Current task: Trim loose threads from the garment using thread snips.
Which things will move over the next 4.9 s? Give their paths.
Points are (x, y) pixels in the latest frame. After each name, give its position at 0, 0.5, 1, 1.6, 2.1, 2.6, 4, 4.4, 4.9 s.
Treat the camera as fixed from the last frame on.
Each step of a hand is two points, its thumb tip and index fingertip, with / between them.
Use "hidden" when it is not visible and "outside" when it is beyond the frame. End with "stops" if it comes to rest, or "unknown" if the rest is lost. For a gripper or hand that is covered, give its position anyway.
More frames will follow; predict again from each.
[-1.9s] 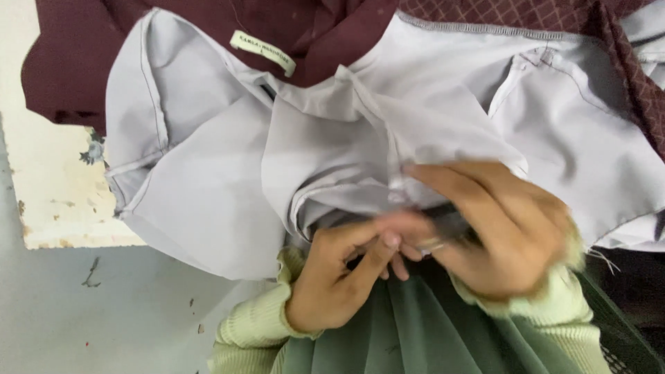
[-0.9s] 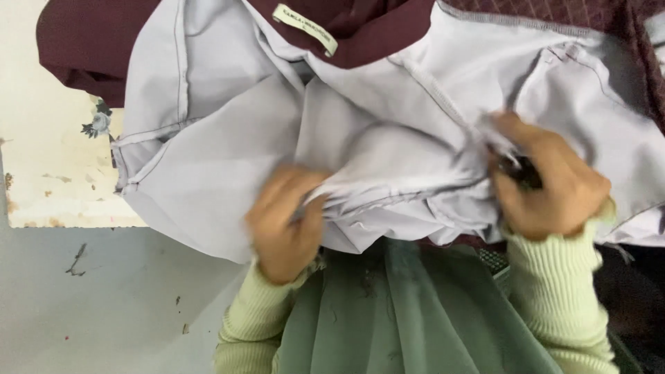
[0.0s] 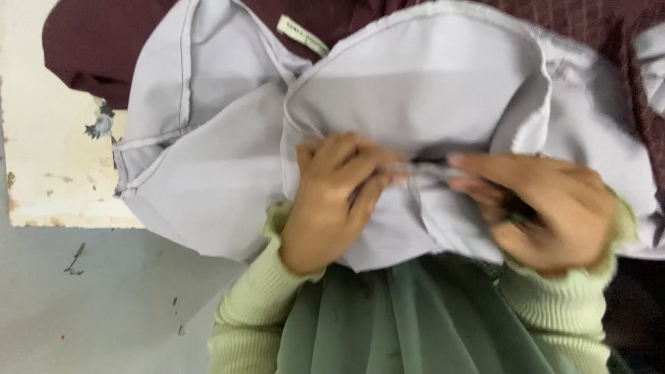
maroon and pale grey garment: (374, 135) (384, 129) (396, 131) (396, 133) (387, 120) (387, 116) (361, 124) (356, 106) (356, 102)
green thread snips: (522, 213) (502, 244) (510, 246) (478, 256) (508, 243) (539, 230) (496, 255) (520, 232) (517, 230)
left hand: (404, 185)/(405, 164) (410, 201)/(422, 193) (413, 202)/(428, 191) (434, 212)/(437, 206) (421, 206)/(432, 203) (427, 206)/(446, 214) (419, 222)/(424, 242) (414, 216)/(411, 241) (411, 214)/(398, 241)
right hand: (474, 194)/(469, 156) (449, 211)/(454, 201) (448, 205)/(457, 192) (444, 203)/(457, 205) (518, 277)/(536, 286) (480, 242)/(498, 215) (453, 237)/(456, 224) (474, 248)/(482, 224) (463, 248)/(475, 225)

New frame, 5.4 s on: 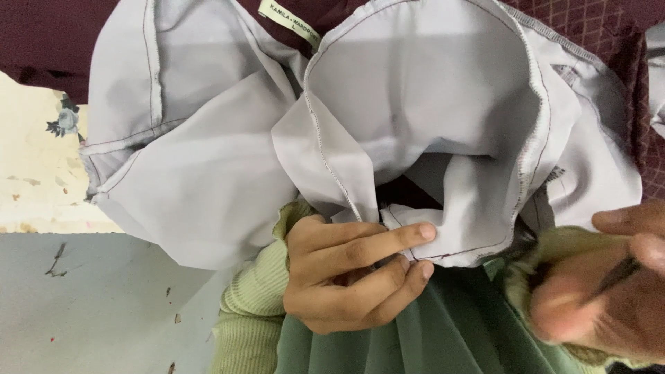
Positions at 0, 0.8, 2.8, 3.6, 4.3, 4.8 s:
maroon and pale grey garment: (359, 125) (348, 121) (376, 133) (442, 122) (331, 28) (323, 52)
green thread snips: (618, 274) (501, 271) (661, 175) outside (538, 64) (533, 45)
left hand: (419, 249)/(418, 273) (419, 246)/(417, 268) (338, 136)/(346, 131) (568, 137)/(544, 117) (412, 54)/(409, 57) (413, 74)/(414, 54)
right hand: (575, 262)/(582, 248) (456, 242)/(468, 267) (635, 131)/(638, 129) (643, 129)/(637, 120) (521, 78)/(485, 78) (509, 56)/(488, 73)

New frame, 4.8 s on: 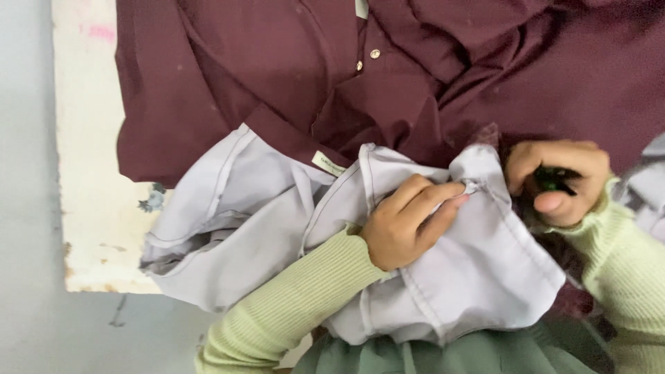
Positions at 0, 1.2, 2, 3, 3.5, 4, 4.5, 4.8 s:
maroon and pale grey garment: (384, 171) (418, 192) (418, 191) (429, 189) (448, 203) (439, 198) (427, 182) (426, 180)
green thread snips: (551, 179) (579, 241) (564, 240) (581, 276) (563, 255) (655, 274) (614, 297) (614, 240)
left hand: (460, 200)/(460, 187) (485, 236)/(475, 225) (480, 246)/(473, 235) (493, 237)/(497, 221) (496, 240)/(507, 225) (486, 247)/(488, 225) (486, 243)/(491, 224) (489, 243)/(495, 223)
right hand: (533, 192)/(514, 187) (508, 229)/(500, 226) (540, 237)/(539, 233) (518, 246)/(513, 233) (519, 232)/(516, 236) (593, 289)/(596, 253) (592, 306)/(570, 262) (531, 264)/(538, 250)

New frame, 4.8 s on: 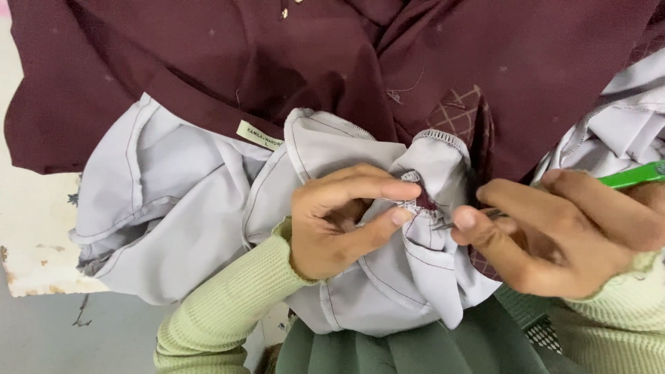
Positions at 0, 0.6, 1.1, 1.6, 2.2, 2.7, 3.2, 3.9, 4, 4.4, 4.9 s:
maroon and pale grey garment: (332, 145) (331, 146) (338, 142) (336, 143) (337, 178) (348, 169) (336, 141) (329, 135) (329, 136) (332, 136) (336, 181)
green thread snips: (545, 197) (523, 240) (522, 246) (538, 260) outside (500, 220) (543, 230) (545, 207) (550, 204) (573, 220) (531, 288)
left hand: (410, 213)/(411, 189) (416, 224)/(412, 187) (421, 216)/(428, 204) (423, 232)/(425, 213) (403, 233)/(398, 239) (423, 225)/(408, 200) (407, 212)/(412, 201) (410, 211)/(415, 198) (410, 212)/(415, 199) (403, 208)/(418, 192) (394, 277)/(386, 221)
right hand: (458, 233)/(465, 216) (475, 252)/(431, 213) (449, 234)/(456, 243) (465, 257)/(461, 266) (515, 218)/(570, 224) (443, 189)/(424, 190) (521, 283)/(501, 207) (508, 200)/(475, 221) (505, 208)/(466, 215) (573, 213)/(560, 196) (460, 239)/(496, 235)

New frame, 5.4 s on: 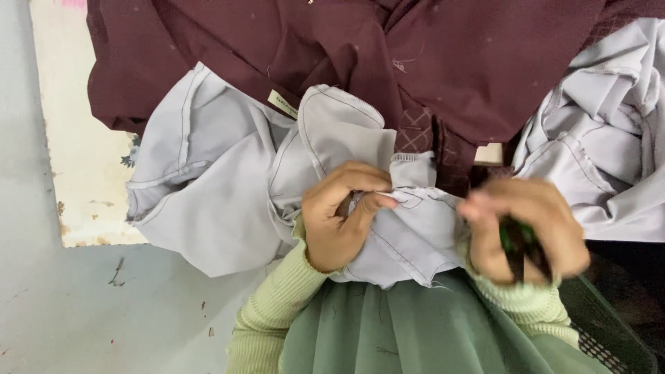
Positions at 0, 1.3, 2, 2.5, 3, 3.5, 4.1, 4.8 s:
maroon and pale grey garment: (353, 130) (350, 149) (348, 150) (348, 151) (348, 149) (350, 146) (352, 149) (352, 156)
green thread snips: (517, 241) (537, 266) (500, 311) (534, 269) (524, 258) (539, 260) (490, 261) (532, 269)
left hand: (394, 198)/(389, 190) (388, 233)/(401, 232) (403, 241)/(406, 232) (404, 245)/(407, 230) (405, 243)/(409, 230) (409, 237)/(413, 226) (415, 249)/(418, 238) (403, 247)/(408, 239)
right hand: (458, 204)/(469, 194) (475, 254)/(482, 265) (446, 300)/(472, 259) (450, 274)/(458, 247) (456, 268)/(455, 237) (480, 284)/(482, 246) (442, 241)/(440, 239) (468, 283)/(471, 252)

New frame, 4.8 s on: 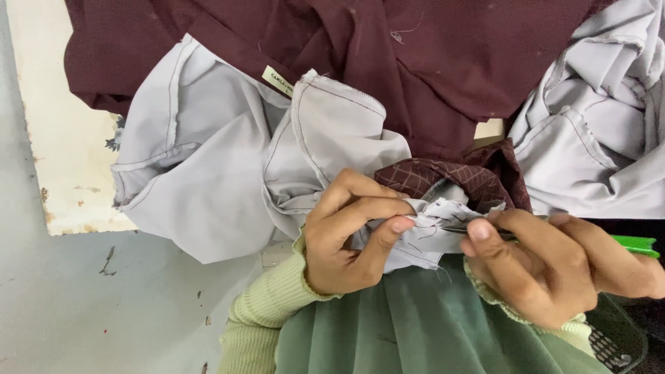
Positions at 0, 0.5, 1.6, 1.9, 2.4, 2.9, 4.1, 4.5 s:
maroon and pale grey garment: (348, 123) (350, 122) (361, 109) (360, 110) (359, 108) (362, 118) (381, 119) (369, 111)
green thread snips: (540, 237) (534, 235) (510, 232) (544, 250) (541, 200) (516, 230) (513, 191) (509, 196)
left hand: (404, 218)/(409, 211) (408, 220)/(411, 210) (442, 200)/(446, 187) (439, 197)/(443, 192) (420, 185)/(422, 191) (435, 207)/(439, 160) (446, 204)/(461, 203) (453, 165)/(464, 107)
right hand: (472, 254)/(475, 223) (470, 237)/(466, 230) (452, 199)/(468, 179) (481, 216)/(501, 201) (455, 235)/(484, 182) (456, 221)/(475, 222) (502, 208)/(495, 178) (446, 197)/(498, 129)

